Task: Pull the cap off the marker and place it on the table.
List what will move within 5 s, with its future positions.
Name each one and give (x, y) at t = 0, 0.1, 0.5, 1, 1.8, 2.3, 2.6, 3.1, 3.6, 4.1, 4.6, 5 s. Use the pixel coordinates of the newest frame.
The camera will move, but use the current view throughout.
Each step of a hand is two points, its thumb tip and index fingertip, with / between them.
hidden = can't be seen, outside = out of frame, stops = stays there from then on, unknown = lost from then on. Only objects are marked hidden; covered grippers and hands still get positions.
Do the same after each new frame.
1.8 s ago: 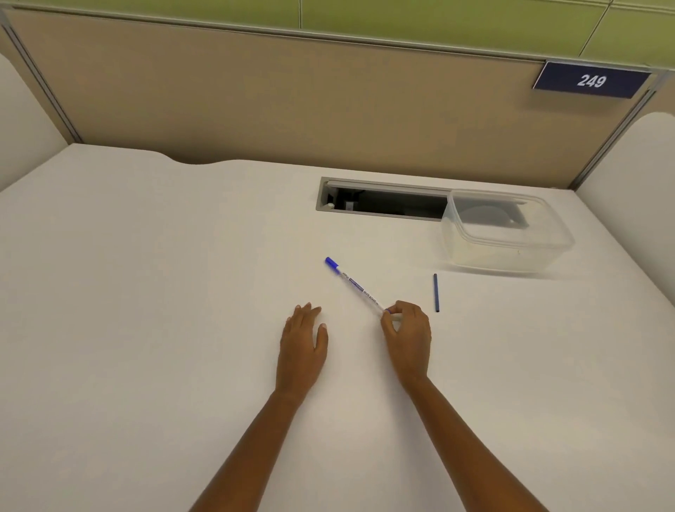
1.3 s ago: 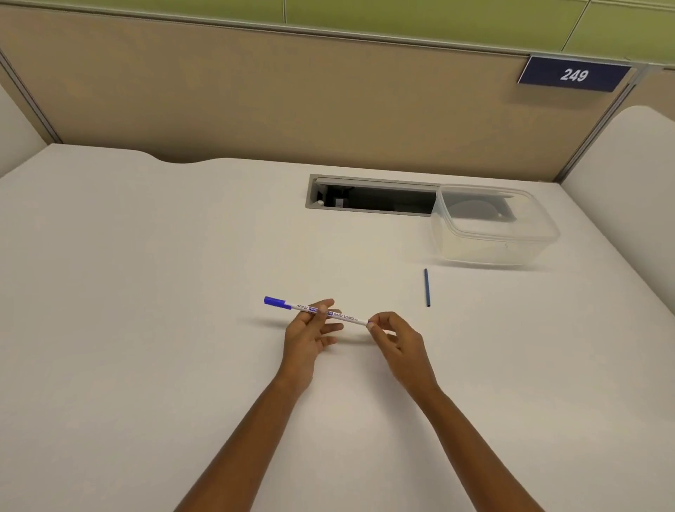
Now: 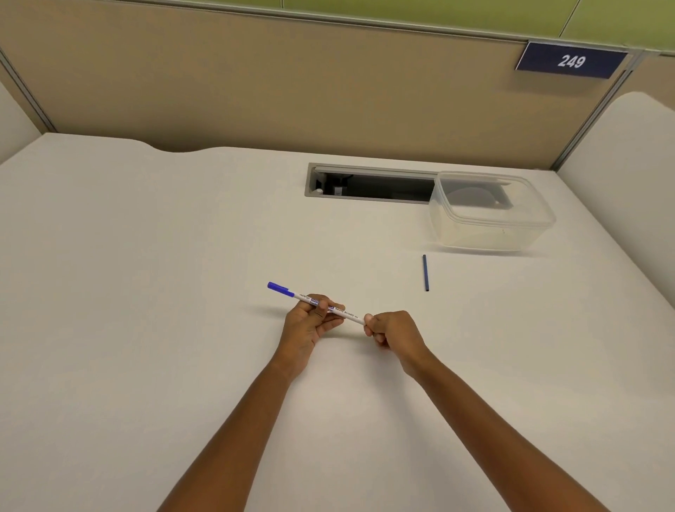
right hand: (366, 319)/(368, 337) (365, 319)/(364, 330) (364, 320)/(373, 322) (367, 314)/(371, 329) (365, 314)/(367, 336) (363, 303)/(363, 321) (364, 320)/(372, 322) (364, 310)/(372, 327) (371, 319)/(371, 319) (368, 313)/(369, 330) (365, 303)/(364, 317) (364, 311)/(365, 314)

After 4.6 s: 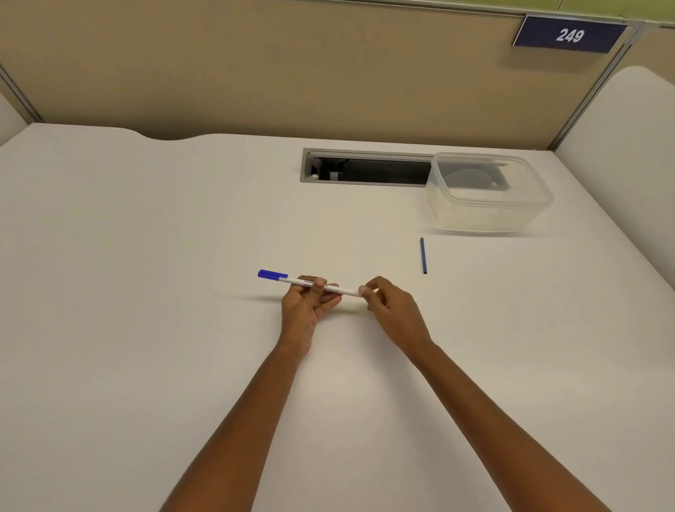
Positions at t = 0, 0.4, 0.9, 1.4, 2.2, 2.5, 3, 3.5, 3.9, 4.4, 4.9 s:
right hand: (363, 286)/(362, 300) (363, 294)/(363, 297) (363, 293)/(378, 307) (363, 298)/(366, 298) (367, 289)/(368, 314) (361, 299)/(366, 299) (372, 292)/(377, 314) (367, 303)/(363, 301) (365, 293)/(370, 314) (367, 290)/(364, 302) (371, 293)/(368, 313)

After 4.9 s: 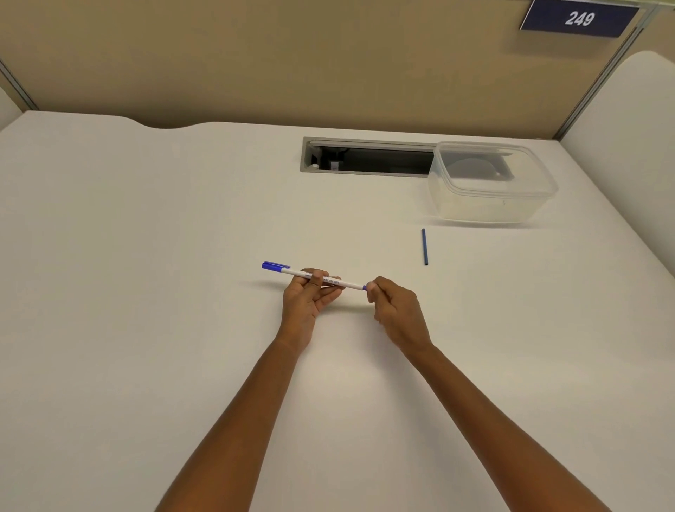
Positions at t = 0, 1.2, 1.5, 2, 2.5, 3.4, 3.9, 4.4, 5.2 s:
right hand: (371, 285)/(368, 304) (374, 277)/(368, 305) (364, 290)/(364, 289) (375, 279)/(369, 304) (376, 287)/(372, 296) (382, 280)/(374, 299) (379, 288)/(375, 294) (377, 291)/(375, 293) (382, 293)/(377, 292)

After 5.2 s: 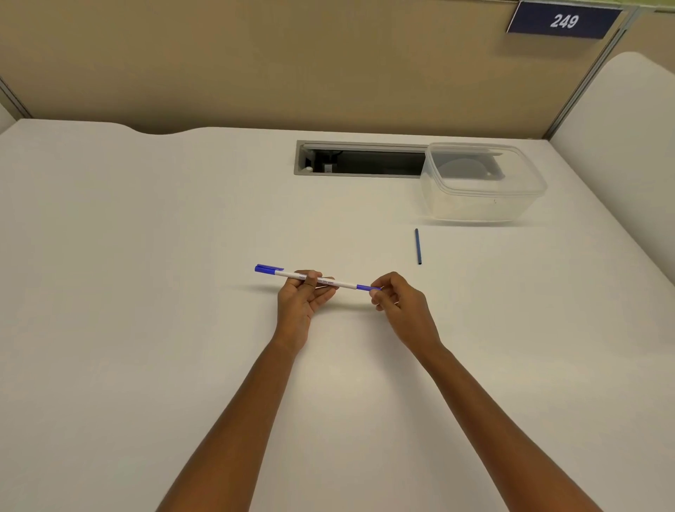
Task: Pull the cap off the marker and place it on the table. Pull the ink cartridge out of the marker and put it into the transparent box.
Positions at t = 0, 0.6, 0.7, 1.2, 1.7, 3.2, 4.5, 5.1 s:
white marker with blue tip cover: (306, 278) (306, 277) (307, 278) (306, 277) (307, 277) (306, 277) (325, 260) (366, 236)
small blue end cap: (369, 288) (369, 290) (369, 289) (365, 288) (369, 289) (385, 284) hidden hidden
left hand: (313, 273)/(318, 276) (314, 273)/(319, 275) (313, 272)/(318, 276) (313, 273)/(319, 275) (313, 272)/(319, 276) (313, 273)/(319, 276) (340, 257)/(342, 262) (329, 257)/(322, 249)
right hand: (376, 292)/(372, 292) (372, 294)/(370, 293) (374, 292)/(370, 294) (371, 284)/(370, 293) (379, 282)/(373, 301) (399, 280)/(392, 295) (358, 274)/(355, 282) (357, 267)/(359, 267)

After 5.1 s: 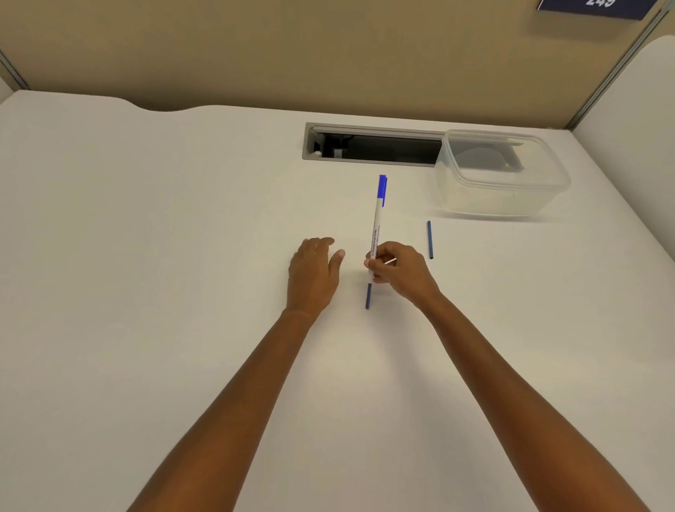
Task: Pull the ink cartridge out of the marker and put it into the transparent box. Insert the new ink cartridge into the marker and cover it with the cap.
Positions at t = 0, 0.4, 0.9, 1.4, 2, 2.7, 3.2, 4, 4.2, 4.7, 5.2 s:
white marker with blue tip cover: (377, 228) (371, 210) (379, 228) (381, 262) (382, 261) (382, 261) (382, 261) (382, 261) (382, 261) (382, 261) (378, 257)
thin dark blue ink cartridge: (369, 292) (369, 293) (370, 301) (370, 301) (363, 290) (478, 173) (486, 170) (480, 196) stops
left hand: (337, 248)/(330, 239) (323, 267)/(315, 241) (321, 266)/(315, 242) (321, 266)/(315, 242) (322, 266)/(314, 241) (342, 246)/(334, 224) (350, 239)/(344, 216) (348, 237)/(343, 215) (348, 239)/(343, 217) (344, 255)/(341, 231) (344, 254)/(339, 239)
right hand: (366, 260)/(368, 260) (368, 232)/(367, 230) (379, 253)/(380, 256) (384, 275)/(387, 266) (367, 287)/(368, 282) (492, 172)/(491, 172) (501, 164)/(497, 164) (496, 143)/(486, 147) (480, 157)/(472, 156) (385, 259)/(384, 253) (387, 274)/(382, 253)

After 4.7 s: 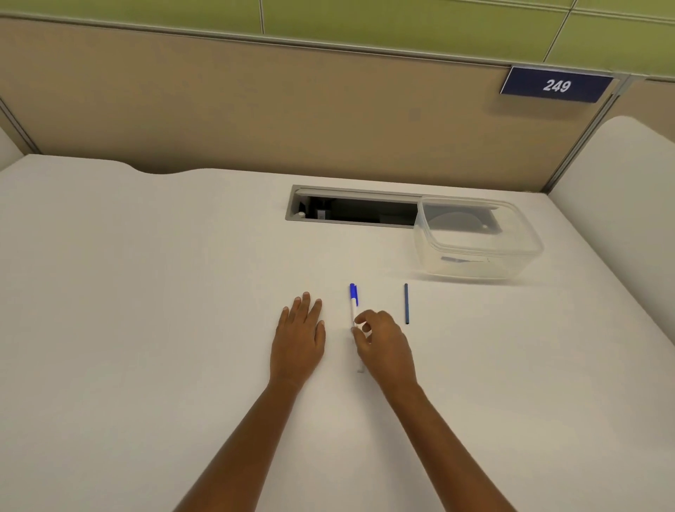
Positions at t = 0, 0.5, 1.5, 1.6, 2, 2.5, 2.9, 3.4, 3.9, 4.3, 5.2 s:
white marker with blue tip cover: (355, 324) (350, 322) (296, 316) (297, 317) (294, 317) (293, 320) (292, 321) (290, 320) (289, 317) (287, 324) (290, 325)
small blue end cap: (389, 345) (389, 345) (389, 345) (389, 345) (389, 345) (389, 345) (389, 345) (389, 345) (389, 345) (382, 341) (350, 316)
thin dark blue ink cartridge: (406, 303) (406, 303) (406, 303) (406, 299) (394, 300) (369, 296) (364, 299) (343, 299) hidden hidden hidden
left hand: (317, 319)/(315, 293) (316, 319)/(313, 302) (319, 310)/(324, 308) (316, 311)/(323, 311) (309, 311)/(318, 310) (310, 313)/(316, 309) (310, 313)/(316, 310) (305, 312)/(311, 307) (303, 307)/(307, 300) (305, 318)/(308, 312) (308, 319)/(314, 315)
right hand: (356, 325)/(356, 318) (358, 342)/(355, 319) (407, 304)/(413, 307) (402, 303)/(411, 309) (402, 313)/(401, 313) (358, 301)/(357, 293) (353, 300)/(349, 297) (341, 317)/(337, 293) (402, 328)/(390, 323) (388, 350)/(392, 349) (362, 320)/(356, 320)

